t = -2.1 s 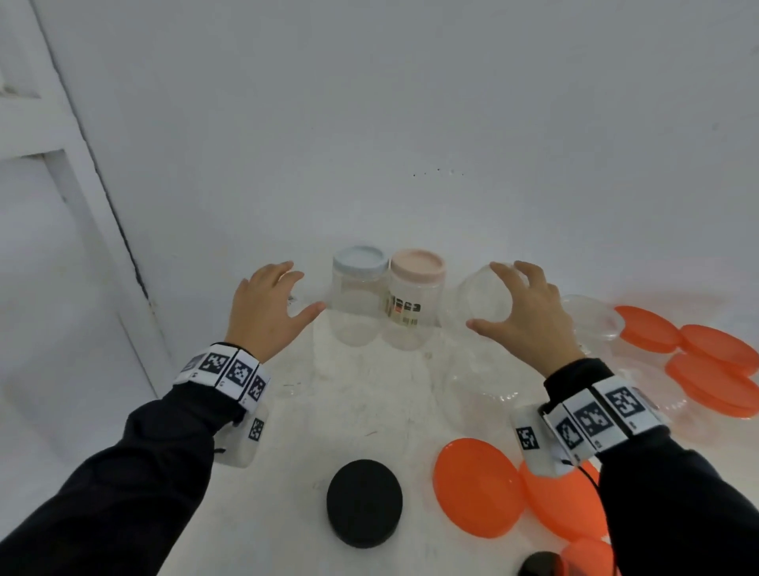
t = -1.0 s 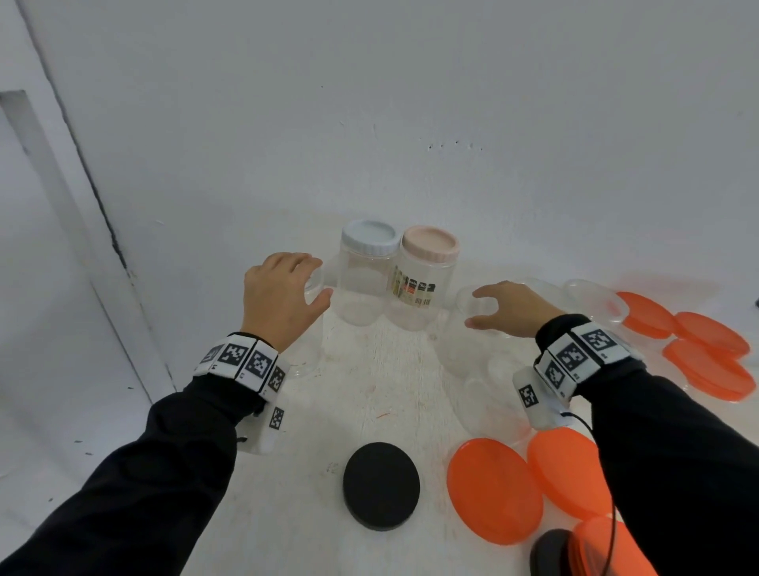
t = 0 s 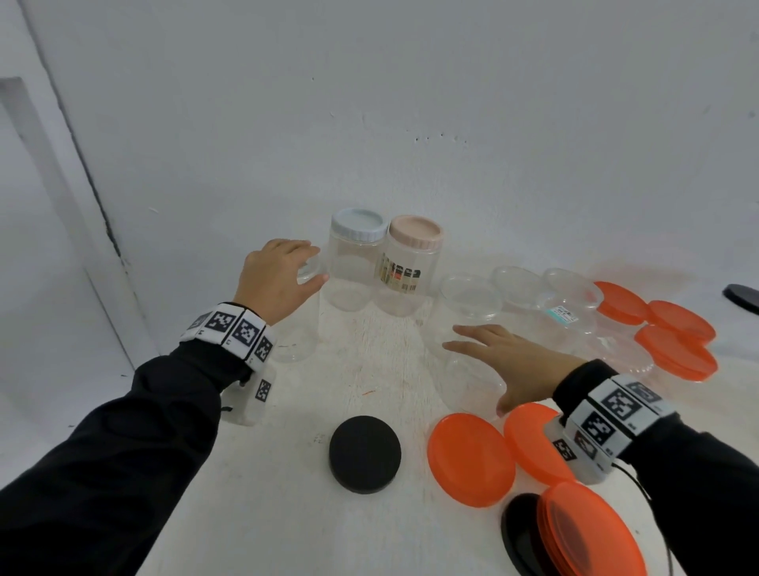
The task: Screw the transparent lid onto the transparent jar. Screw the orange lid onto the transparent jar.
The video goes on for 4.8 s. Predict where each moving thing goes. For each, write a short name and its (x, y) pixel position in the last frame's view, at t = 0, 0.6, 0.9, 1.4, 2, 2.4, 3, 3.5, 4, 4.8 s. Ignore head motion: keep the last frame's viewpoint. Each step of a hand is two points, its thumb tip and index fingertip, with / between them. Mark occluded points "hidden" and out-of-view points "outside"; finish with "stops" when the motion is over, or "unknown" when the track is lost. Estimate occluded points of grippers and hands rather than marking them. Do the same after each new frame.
wide clear plastic jar: (472, 380) (481, 370) (558, 401) (655, 442) (744, 496) outside (751, 537) outside outside outside
orange lid: (471, 460) (471, 460) (471, 460) (478, 464) (646, 442) (745, 471) outside outside outside outside
left hand: (323, 270)/(315, 244) (356, 279)/(345, 243) (462, 423)/(471, 374) (472, 518)/(492, 427) (710, 533)/(625, 394) outside/(737, 422) outside outside/(705, 429) outside/(713, 439) outside/(714, 441)
right hand: (492, 412)/(443, 336) (510, 401)/(469, 330) (574, 438)/(539, 347) (665, 495)/(643, 388) outside/(713, 435) outside/(746, 466) outside/(743, 471) outside outside/(724, 426) outside/(728, 432)

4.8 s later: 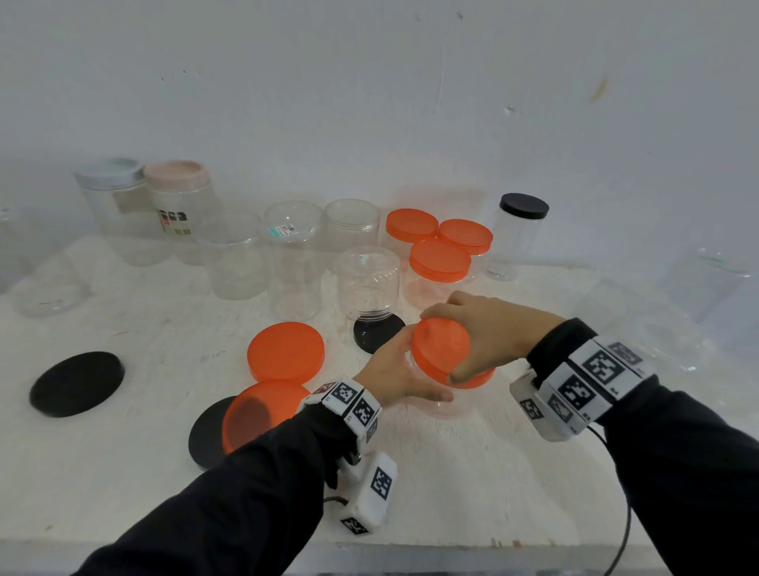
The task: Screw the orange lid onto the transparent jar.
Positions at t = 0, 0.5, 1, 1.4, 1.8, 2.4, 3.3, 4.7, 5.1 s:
wide clear plastic jar: (445, 387) (446, 387) (444, 391) (442, 393) (443, 395) (445, 393) (445, 394) (497, 302) (492, 293)
orange lid: (452, 352) (452, 352) (451, 358) (448, 360) (450, 362) (450, 361) (452, 362) (504, 275) (500, 265)
left hand: (453, 398)/(432, 328) (451, 399)/(434, 330) (449, 405)/(436, 331) (446, 403)/(437, 337) (448, 404)/(439, 333) (439, 406)/(435, 337) (439, 406)/(438, 333) (390, 280)/(375, 253) (390, 279)/(377, 253)
right hand: (445, 380)/(417, 313) (422, 371)/(432, 313) (463, 396)/(412, 332) (465, 400)/(413, 336) (463, 400)/(406, 339) (437, 393)/(408, 327) (433, 391)/(405, 328) (495, 292)/(492, 274) (490, 282)/(488, 262)

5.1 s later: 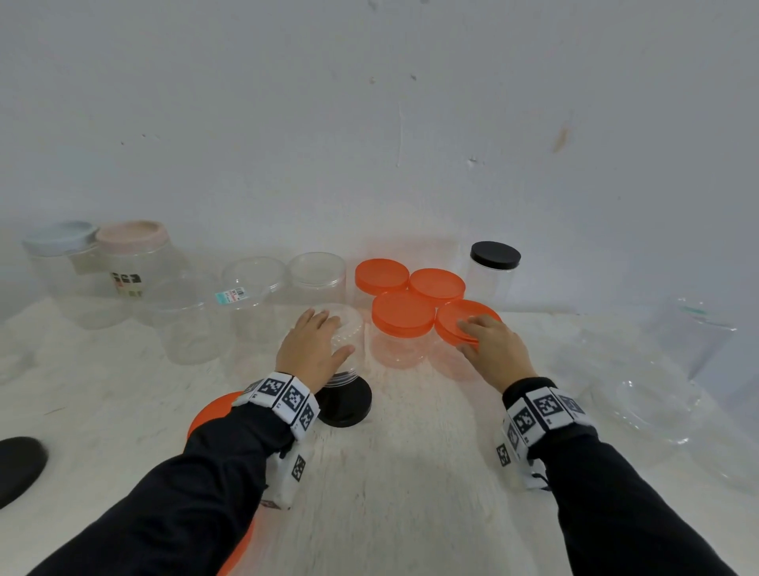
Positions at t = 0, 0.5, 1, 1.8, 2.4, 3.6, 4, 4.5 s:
wide clear plastic jar: (336, 341) (332, 342) (332, 342) (320, 354) (330, 401) (385, 468) (380, 487) (373, 488)
orange lid: (238, 546) (238, 546) (180, 545) (185, 524) (176, 449) (342, 435) (380, 458) (369, 458)
left hand: (351, 341)/(339, 311) (296, 384)/(305, 362) outside/(228, 458) outside/(220, 442) (201, 506)/(209, 380) (358, 498)/(350, 372) (388, 514)/(384, 394) (367, 528)/(343, 383)
right hand: (459, 340)/(458, 318) (393, 324)/(395, 302) (292, 352)/(310, 304) (303, 378)/(312, 299) (325, 443)/(350, 361) (383, 518)/(403, 437) (381, 522)/(400, 439) (385, 521)/(401, 387)

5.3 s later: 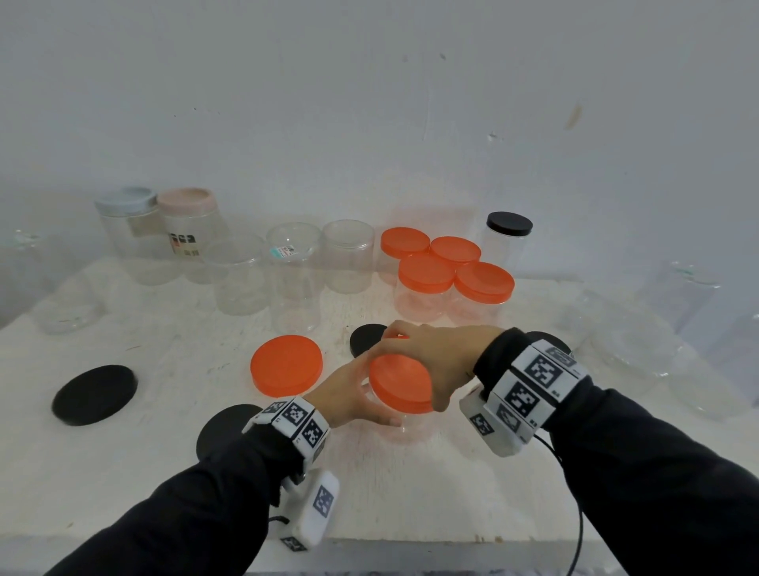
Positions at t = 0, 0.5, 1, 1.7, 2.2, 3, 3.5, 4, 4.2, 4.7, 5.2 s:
wide clear plastic jar: (401, 410) (401, 411) (404, 411) (403, 411) (403, 412) (402, 413) (417, 398) (449, 359) (451, 348) (449, 336) (448, 335)
orange lid: (406, 380) (406, 383) (407, 378) (408, 379) (407, 380) (406, 379) (422, 363) (455, 326) (456, 315) (455, 306) (454, 306)
left hand: (404, 423)/(401, 347) (403, 423)/(401, 349) (405, 427)/(395, 350) (407, 426)/(400, 350) (407, 426)/(397, 352) (407, 427)/(399, 353) (419, 401)/(401, 338) (449, 353)/(428, 309) (454, 341)/(433, 297) (447, 328)/(426, 291) (334, 371)/(335, 326)
right hand: (435, 408)/(367, 358) (432, 414)/(364, 363) (392, 412)/(378, 337) (389, 405)/(371, 344) (384, 404)/(371, 340) (387, 404)/(373, 340) (417, 399)/(399, 351) (458, 350)/(453, 328) (460, 336)/(454, 316) (459, 325)/(453, 304) (459, 325)/(453, 305)

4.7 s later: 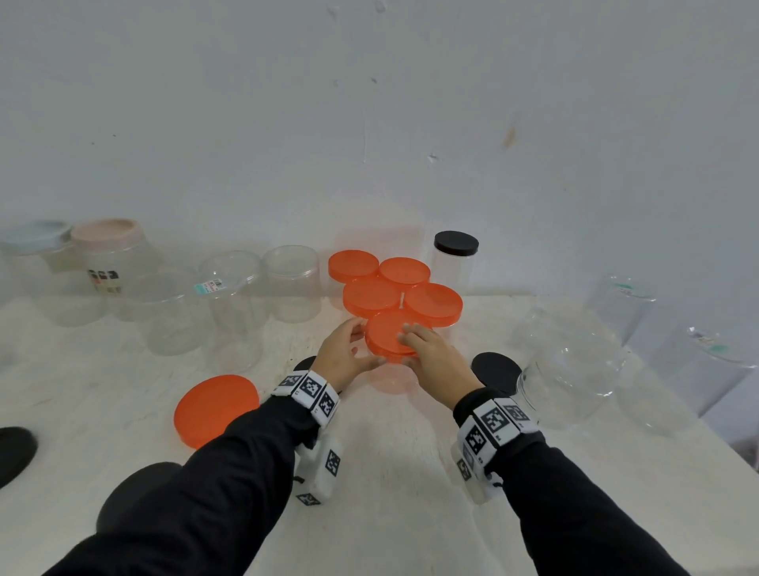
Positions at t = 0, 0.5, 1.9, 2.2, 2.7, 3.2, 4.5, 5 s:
orange lid: (215, 410) (225, 413) (326, 378) (360, 378) (379, 377) (378, 373) (207, 400) (266, 411)
wide clear plastic jar: (565, 385) (565, 385) (565, 385) (565, 385) (554, 390) (517, 378) (294, 432) (285, 446)
left hand: (389, 358)/(369, 319) (267, 415)/(271, 362) (337, 428)/(343, 336) (371, 429)/(378, 339) (393, 424)/(395, 333) (392, 419)/(389, 329) (228, 454)/(203, 348) (276, 460)/(272, 363)
right hand: (401, 354)/(396, 332) (402, 354)/(397, 332) (505, 375)/(515, 320) (552, 420)/(539, 343) (564, 417)/(543, 349) (513, 415)/(524, 334) (302, 474)/(324, 388) (288, 471)/(300, 399)

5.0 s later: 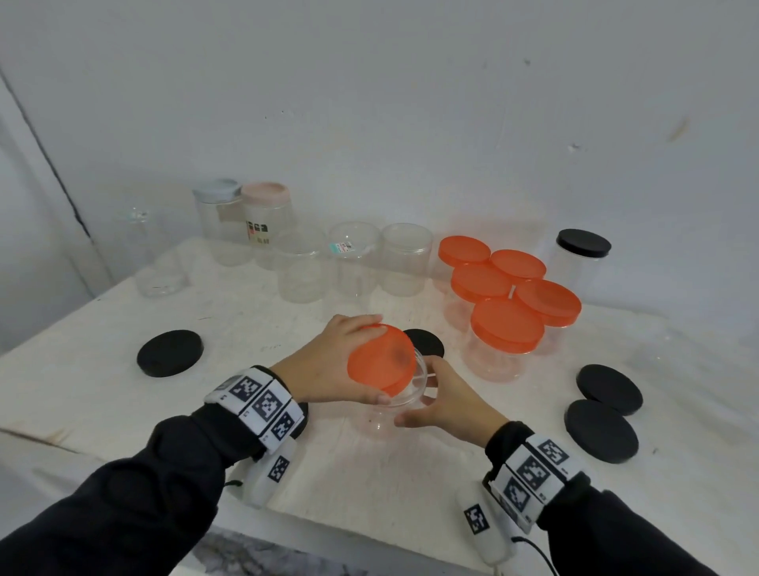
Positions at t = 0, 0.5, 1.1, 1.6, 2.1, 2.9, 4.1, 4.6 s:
orange lid: (382, 361) (400, 371) (409, 368) (415, 375) (415, 375) (414, 375) (419, 378) (429, 383)
wide clear plastic jar: (391, 397) (395, 400) (403, 398) (407, 400) (408, 400) (407, 402) (410, 406) (420, 413)
left hand: (392, 402)/(390, 322) (407, 414)/(409, 331) (416, 414)/(408, 339) (407, 415)/(415, 350) (410, 416)/(419, 349) (408, 418)/(413, 351) (415, 424)/(415, 351) (426, 435)/(429, 363)
right hand: (391, 419)/(407, 361) (395, 421)/(415, 365) (406, 413)/(394, 322) (438, 408)/(378, 348) (447, 404)/(377, 358) (430, 416)/(376, 347) (407, 411)/(380, 345) (410, 416)/(403, 345)

